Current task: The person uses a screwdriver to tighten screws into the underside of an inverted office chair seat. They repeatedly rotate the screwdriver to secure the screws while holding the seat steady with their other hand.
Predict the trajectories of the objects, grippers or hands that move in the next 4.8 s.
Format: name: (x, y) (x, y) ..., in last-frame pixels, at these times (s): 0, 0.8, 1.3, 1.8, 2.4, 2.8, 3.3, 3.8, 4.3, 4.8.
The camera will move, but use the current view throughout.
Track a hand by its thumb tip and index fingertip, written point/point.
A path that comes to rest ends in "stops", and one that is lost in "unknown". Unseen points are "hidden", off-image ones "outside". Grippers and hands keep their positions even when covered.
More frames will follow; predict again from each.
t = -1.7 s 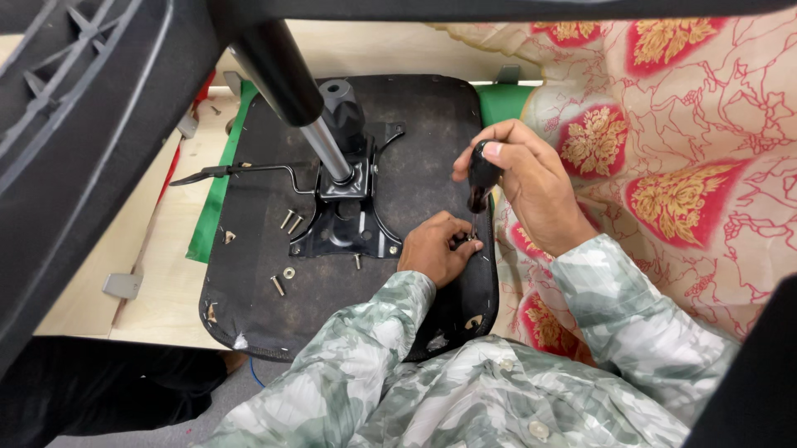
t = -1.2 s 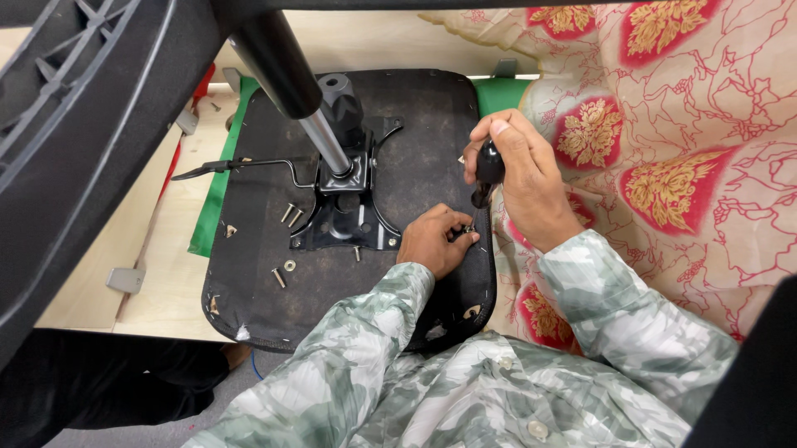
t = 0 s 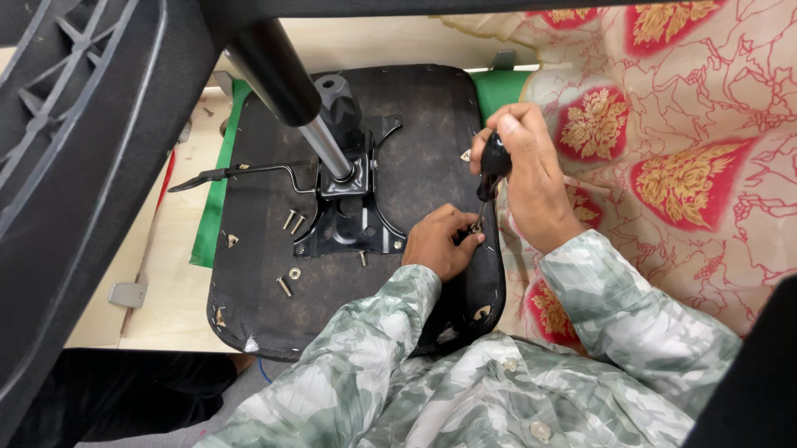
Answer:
black-handled screwdriver: (491, 172) (484, 171) (481, 170) (489, 174) (482, 176) (484, 182) (486, 177) (462, 189) (483, 179) (480, 171)
right hand: (512, 121)/(492, 129) (499, 123)/(471, 139) (482, 130)/(472, 136) (510, 126)/(483, 134) (492, 146)/(479, 143) (508, 145)/(487, 144) (506, 128)/(475, 140) (459, 168)/(446, 156) (479, 141)/(482, 140) (492, 127)/(475, 119)

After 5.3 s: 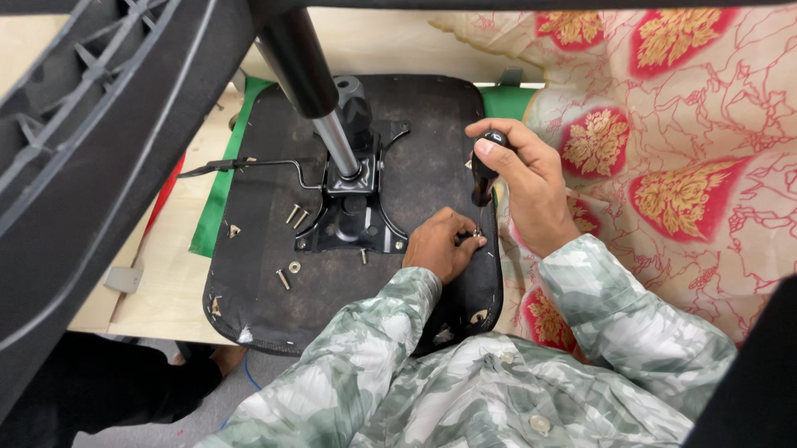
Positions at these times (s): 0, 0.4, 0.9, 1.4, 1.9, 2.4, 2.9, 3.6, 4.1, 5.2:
black-handled screwdriver: (483, 178) (499, 176) (498, 177) (498, 170) (502, 174) (487, 177) (500, 173) (496, 180) (489, 177) (501, 172)
right hand: (487, 146)/(474, 136) (529, 136)/(498, 132) (506, 140)/(503, 137) (515, 132)/(493, 130) (521, 126)/(494, 138) (483, 147)/(472, 144) (513, 128)/(485, 145) (493, 156)/(494, 149) (501, 154)/(479, 152) (504, 142)/(494, 136)

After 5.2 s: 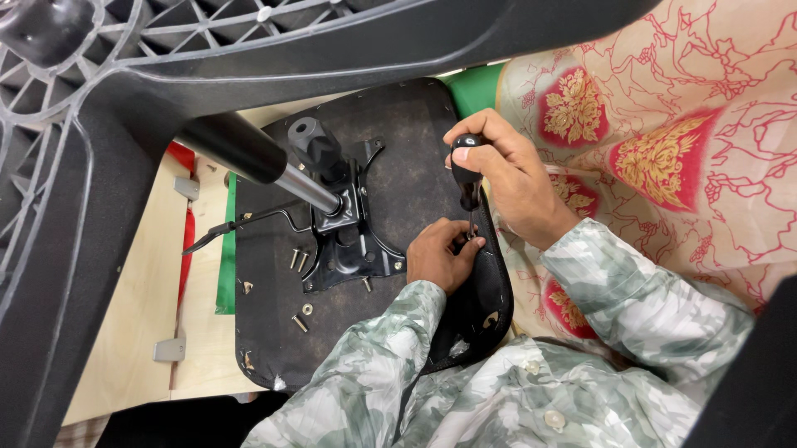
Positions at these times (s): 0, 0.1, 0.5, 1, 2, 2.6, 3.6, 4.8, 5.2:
black-handled screwdriver: (468, 180) (467, 179) (461, 186) (465, 184) (453, 194) (464, 194) (465, 188) (444, 201) (456, 198)
right hand: (462, 150)/(450, 146) (468, 153)/(446, 152) (469, 157)/(441, 157) (469, 135)/(447, 147) (451, 155)/(434, 164) (459, 155)/(458, 150) (483, 143)/(462, 137) (442, 172)/(423, 167) (455, 152)/(435, 153)

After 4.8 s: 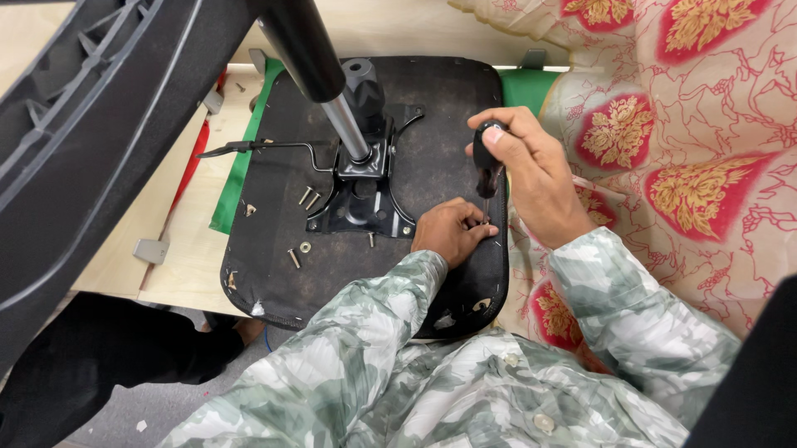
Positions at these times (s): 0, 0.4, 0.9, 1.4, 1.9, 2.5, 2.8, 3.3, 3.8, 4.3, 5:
black-handled screwdriver: (487, 167) (499, 167) (500, 164) (502, 164) (497, 167) (504, 168) (501, 164) (490, 173) (495, 163) (495, 167) (502, 168)
right hand: (497, 137)/(477, 130) (516, 120)/(494, 118) (515, 123)/(491, 118) (509, 126)/(506, 123) (519, 119)/(494, 126) (519, 124)/(498, 120) (530, 106)/(496, 129) (479, 145)/(495, 127) (512, 125)/(487, 113) (506, 135)/(486, 129) (525, 122)/(501, 128)

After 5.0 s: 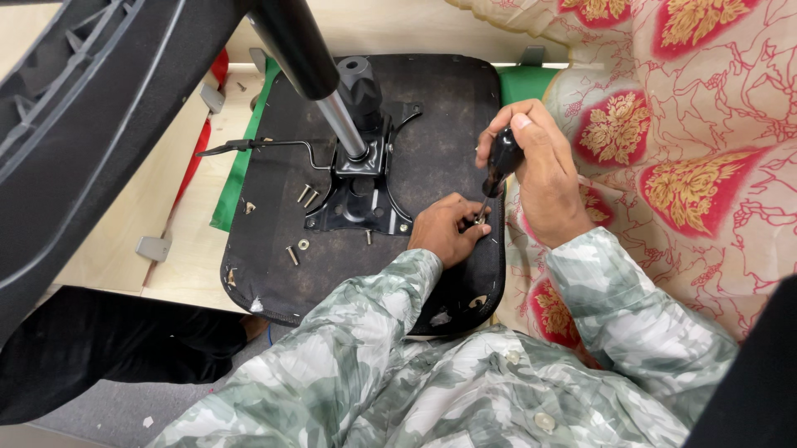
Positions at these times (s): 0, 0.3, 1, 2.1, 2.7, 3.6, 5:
right hand: (522, 120)/(497, 126) (499, 136)/(491, 134) (513, 124)/(485, 134) (519, 121)/(492, 124) (497, 127)/(507, 121) (525, 105)/(492, 118) (529, 134)/(491, 133)

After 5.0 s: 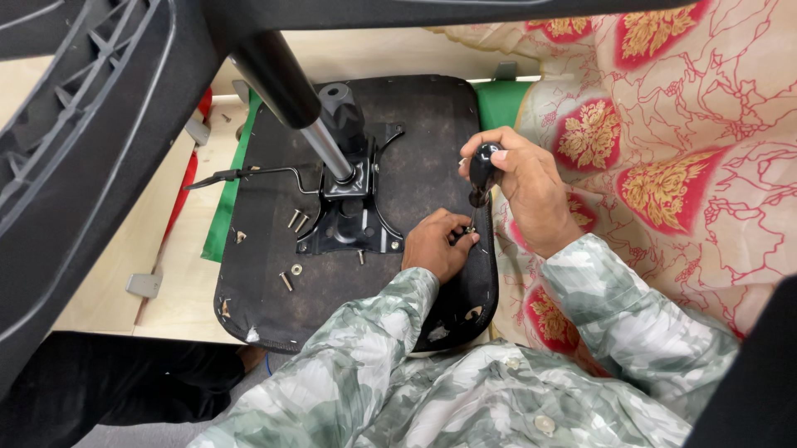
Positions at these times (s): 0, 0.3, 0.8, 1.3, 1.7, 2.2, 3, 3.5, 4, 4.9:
right hand: (506, 152)/(470, 153) (514, 135)/(478, 143) (480, 151)/(459, 155) (507, 129)/(483, 140) (497, 156)/(476, 152) (517, 149)/(482, 150) (495, 158)/(468, 151) (507, 150)/(475, 146) (489, 154)/(486, 148) (496, 150)/(475, 154)

